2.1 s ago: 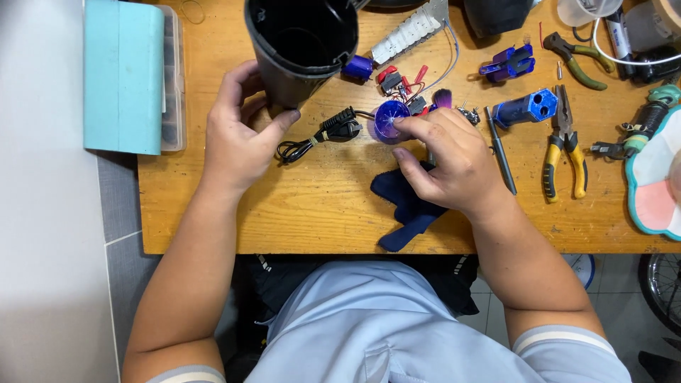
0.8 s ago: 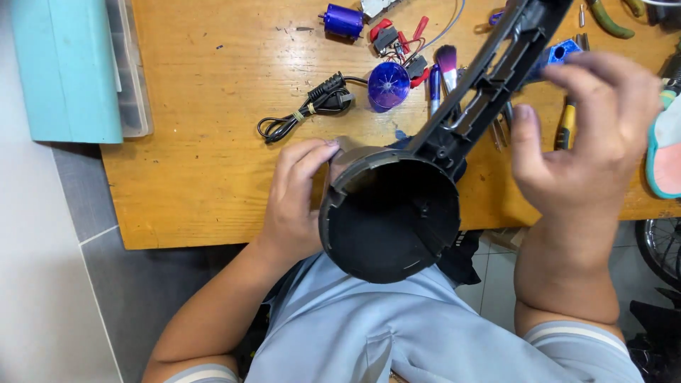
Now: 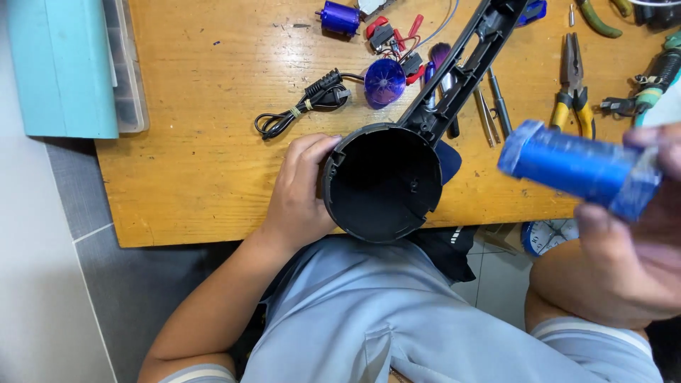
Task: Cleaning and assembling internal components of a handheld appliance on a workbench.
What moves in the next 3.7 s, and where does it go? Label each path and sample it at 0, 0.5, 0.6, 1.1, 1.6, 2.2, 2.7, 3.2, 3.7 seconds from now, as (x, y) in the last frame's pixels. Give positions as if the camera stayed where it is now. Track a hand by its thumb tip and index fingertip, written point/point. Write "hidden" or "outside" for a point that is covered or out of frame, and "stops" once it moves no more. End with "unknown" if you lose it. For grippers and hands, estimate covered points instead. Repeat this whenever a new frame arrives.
black hair dryer housing: (383, 179) (385, 180) (388, 181) (388, 180) (386, 179) (381, 179) (378, 185) (386, 190) (378, 203)
blue hexagonal-ended cylinder: (580, 168) (381, 198) (381, 201) (376, 200) (385, 198) (375, 194) (352, 174) (359, 171) (353, 177)
left hand: (355, 183)/(336, 138) (362, 188)/(341, 141) (358, 185)/(342, 142) (353, 184)/(341, 142) (348, 182)/(342, 141) (349, 182)/(341, 141) (356, 186)/(340, 144) (357, 185)/(338, 144) (349, 181)/(333, 152)
right hand: (585, 221)/(663, 146) (385, 215)/(371, 182) (386, 218)/(370, 184) (388, 202)/(359, 176) (401, 197)/(373, 175) (381, 194)/(368, 172) (388, 189)/(362, 164) (451, 182)/(454, 157) (473, 106)/(484, 93)

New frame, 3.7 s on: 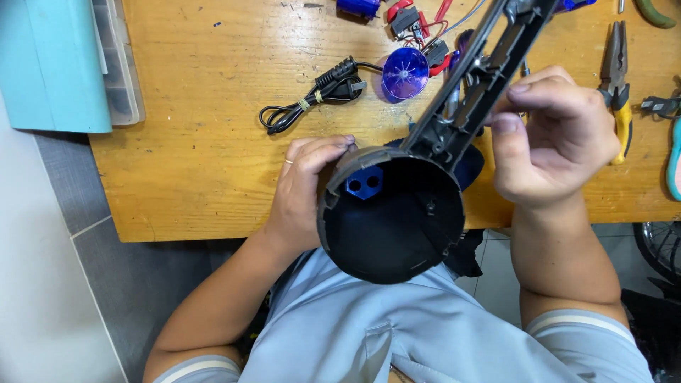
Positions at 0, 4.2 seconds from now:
black hair dryer housing: (389, 209) outside
blue hexagonal-ended cylinder: (364, 182) (231, 4)
right hand: (505, 109)/(518, 94) (521, 82)/(532, 56)

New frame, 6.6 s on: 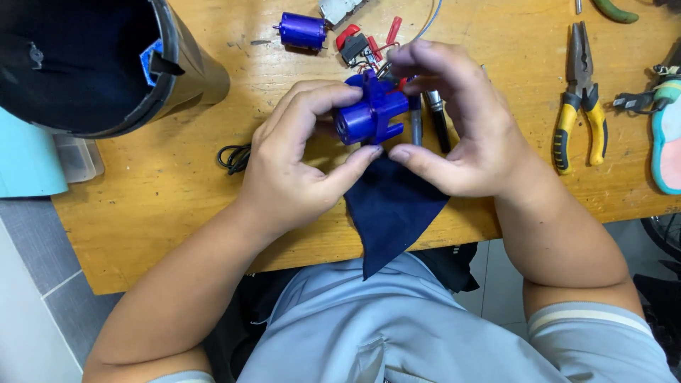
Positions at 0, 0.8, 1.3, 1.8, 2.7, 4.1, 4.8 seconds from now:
purple plastic motor mount: (369, 111) (347, 112) (365, 148) (392, 202) (337, 160) (354, 146) (381, 162)
navy cleaning cloth: (392, 207) (377, 214) (391, 160) (441, 122) (386, 139) (384, 165) (408, 180)
left hand: (373, 146)/(354, 91) (357, 138)/(315, 56) (377, 179)/(348, 95) (389, 209)/(393, 159) (360, 167)/(333, 73) (358, 150)/(352, 85) (369, 158)/(355, 86)
right hand: (396, 147)/(416, 57) (385, 217)/(380, 201) (435, 134)/(418, 106) (483, 99)/(472, 31) (426, 187)/(402, 125) (396, 175)/(390, 160) (428, 141)/(410, 124)

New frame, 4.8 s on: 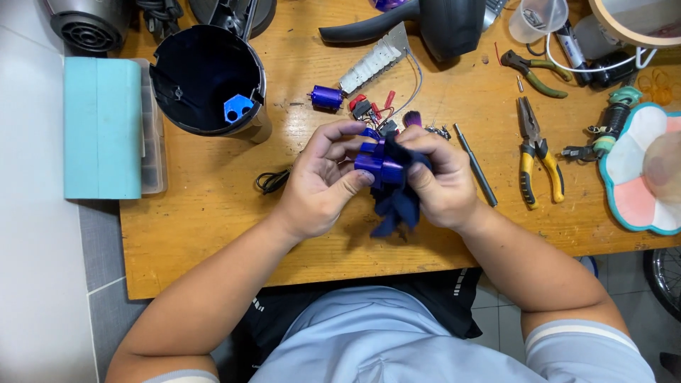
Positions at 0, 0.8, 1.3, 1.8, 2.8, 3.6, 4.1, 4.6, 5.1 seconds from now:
purple plastic motor mount: (379, 167) (376, 172) (377, 173) (385, 176) (385, 178) (396, 185) (371, 203) (379, 162) (357, 137)
navy cleaning cloth: (400, 191) (403, 163) (398, 174) (398, 169) (401, 171) (403, 187) (389, 188) (391, 176) (378, 161)
left hand: (371, 174)/(361, 126) (368, 164)/(367, 133) (382, 187)/(381, 162) (391, 190)/(386, 164) (390, 193)/(385, 168) (398, 202)/(400, 182) (371, 172)/(377, 178) (373, 174)/(366, 153) (351, 153)/(340, 138)
right hand: (413, 163)/(400, 154) (392, 197)/(390, 149) (405, 185)/(399, 168) (422, 157)/(409, 159) (424, 162)/(413, 164) (415, 146)/(399, 161) (397, 206)/(395, 183) (414, 151)/(393, 136) (378, 168)/(382, 144)

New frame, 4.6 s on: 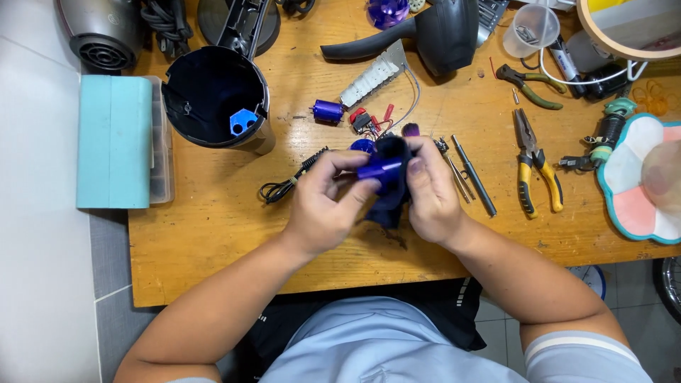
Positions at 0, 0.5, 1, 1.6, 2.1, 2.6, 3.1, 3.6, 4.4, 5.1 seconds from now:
purple plastic motor mount: (380, 172) (359, 149) (370, 154) (373, 159) (375, 162) (376, 163) (375, 159) (361, 163) stops
navy cleaning cloth: (392, 186) (379, 172) (397, 173) (387, 193) (385, 192) (392, 193) (404, 169) (394, 183) (403, 183) (433, 163)
left hand: (374, 185)/(368, 164) (353, 164)/(342, 150) (367, 174)/(363, 146) (370, 180)/(358, 139) (371, 184)/(356, 144) (373, 188)/(358, 150) (372, 184)/(358, 146) (358, 182)/(354, 154) (360, 181)/(352, 155) (343, 179)/(357, 146)
right hand: (414, 162)/(393, 148) (378, 178)/(383, 155) (395, 172)/(396, 170) (396, 170)/(399, 162) (393, 168)/(392, 152) (396, 169)/(399, 169) (404, 166)/(404, 166) (402, 173)/(394, 170) (404, 176)/(398, 172) (457, 174)/(447, 174)

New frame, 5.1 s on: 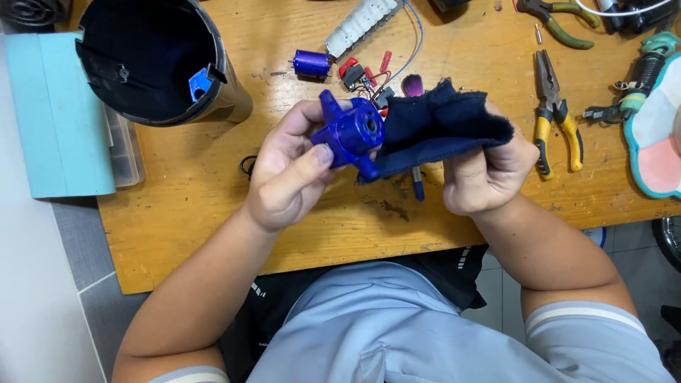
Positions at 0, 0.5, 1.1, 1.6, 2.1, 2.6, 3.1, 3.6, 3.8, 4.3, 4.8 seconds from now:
purple plastic motor mount: (351, 133) (371, 177) (375, 168) (371, 168) (364, 173) (365, 169) (384, 162) (382, 160) (385, 160) (364, 139) (361, 129)
navy cleaning cloth: (436, 128) (388, 149) (398, 173) (397, 164) (395, 166) (393, 166) (410, 151) (407, 165) (412, 165) (382, 132) (388, 120)
left hand: (329, 154)/(344, 111) (343, 147)/(367, 148) (352, 143)/(376, 129) (351, 139)/(377, 132) (357, 134)/(384, 149) (350, 134)/(379, 129) (353, 147)/(371, 107) (351, 150)/(361, 120) (360, 154)/(370, 125) (362, 162)/(352, 99) (367, 167)/(349, 94)
right hand: (464, 140)/(453, 140) (397, 148)/(383, 132) (411, 144)/(406, 154) (397, 139)/(401, 151) (385, 151)/(400, 159) (385, 147)/(388, 148) (410, 136)/(391, 126) (410, 136)/(391, 120) (414, 135)/(383, 111) (393, 147)/(379, 94) (399, 138)/(394, 102)

